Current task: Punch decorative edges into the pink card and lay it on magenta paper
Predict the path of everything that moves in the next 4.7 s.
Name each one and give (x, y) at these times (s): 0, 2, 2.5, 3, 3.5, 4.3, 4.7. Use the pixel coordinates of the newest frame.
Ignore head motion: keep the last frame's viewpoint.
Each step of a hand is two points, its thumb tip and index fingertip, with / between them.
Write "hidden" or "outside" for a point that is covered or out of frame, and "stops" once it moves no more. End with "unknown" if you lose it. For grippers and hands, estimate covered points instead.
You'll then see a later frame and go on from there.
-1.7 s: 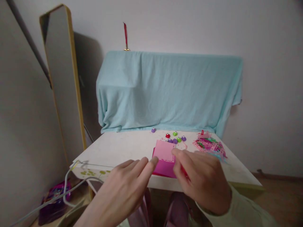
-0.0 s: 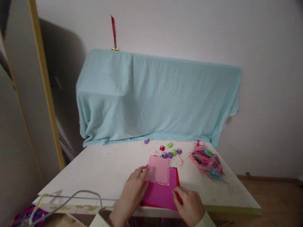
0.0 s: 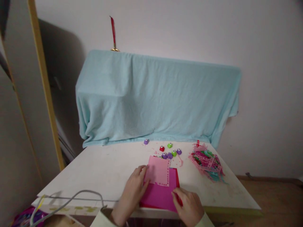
pink card with punched edges: (158, 171) hidden (152, 161) (155, 162) (156, 160) (152, 165) (155, 165)
red craft punch: (178, 199) hidden (175, 171) (173, 171) (172, 167) stops

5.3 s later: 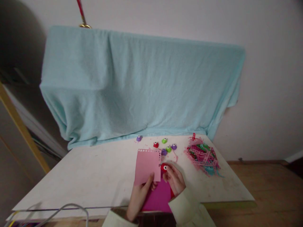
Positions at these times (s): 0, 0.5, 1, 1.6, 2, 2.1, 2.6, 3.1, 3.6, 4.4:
pink card with punched edges: (148, 166) (148, 166) (149, 166) (153, 172) (153, 173) (153, 174) stops
red craft punch: (164, 168) (164, 168) (161, 171) (163, 174) (163, 176) (163, 177) (164, 179) (165, 179) (165, 182) (164, 181)
left hand: (153, 174)/(156, 184) (153, 174)/(157, 184) (154, 175)/(157, 184) (155, 175)/(156, 183) (153, 176)/(156, 184) (154, 177)/(156, 184) (155, 180)/(155, 191) (155, 181)/(157, 191) (157, 183)/(158, 177) (156, 184)/(152, 171)
right hand: (168, 168)/(165, 165) (167, 168)/(165, 164) (162, 173)/(161, 167) (160, 181)/(160, 172) (159, 184)/(160, 180) (159, 185)/(160, 182) (158, 185)/(166, 189) (159, 180)/(166, 187) (158, 185)/(166, 190) (157, 186)/(165, 191)

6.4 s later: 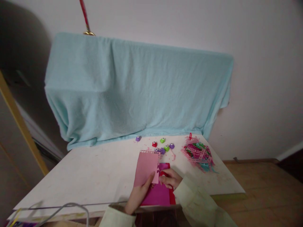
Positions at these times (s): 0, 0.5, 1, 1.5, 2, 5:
right hand: (160, 177)/(162, 183) (160, 174)/(161, 180) (163, 168)/(163, 179) (162, 169)/(162, 180) (162, 168)/(162, 180) (155, 185)/(158, 185)

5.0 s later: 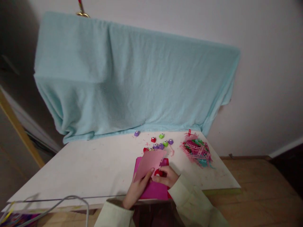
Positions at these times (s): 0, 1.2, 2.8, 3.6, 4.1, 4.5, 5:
pink card with punched edges: (149, 164) (148, 162) (148, 161) (150, 158) (146, 157) (152, 158) (147, 155)
red craft punch: (159, 173) (158, 172) (159, 171) (157, 171) (159, 171) (176, 157) (174, 152)
left hand: (150, 177)/(153, 171) (152, 168)/(150, 164) (151, 170)/(151, 166) (152, 171)/(153, 176) (150, 168)/(151, 175) (150, 168)/(153, 177) (147, 166)/(151, 176)
right hand: (153, 180)/(156, 180) (154, 172)/(157, 182) (153, 171)/(158, 180) (153, 175)/(154, 177) (158, 166)/(157, 169) (174, 159)/(175, 157) (173, 150)/(174, 150)

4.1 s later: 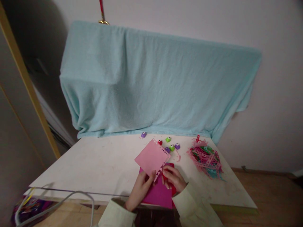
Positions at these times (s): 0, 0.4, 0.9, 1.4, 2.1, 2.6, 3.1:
pink card with punched edges: (152, 160) (158, 162) (154, 159) (154, 159) (152, 159) (157, 163) (154, 167)
red craft punch: (165, 176) (183, 163) (181, 158) stops
green craft punch: (172, 148) (172, 148) (172, 148) (172, 148) (179, 164) (168, 171) (174, 165)
right hand: (164, 171)/(163, 174) (181, 166)/(181, 163) (180, 155)/(181, 156) (172, 150)/(170, 146) (179, 161)/(175, 161) (165, 173)/(162, 169) (171, 167)/(170, 157)

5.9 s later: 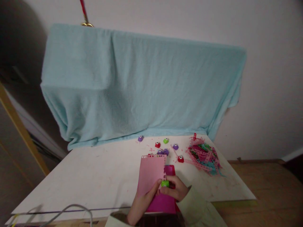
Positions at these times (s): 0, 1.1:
left hand: (159, 187)/(158, 182) (159, 177)/(159, 189)
right hand: (161, 190)/(160, 190) (161, 182)/(161, 186)

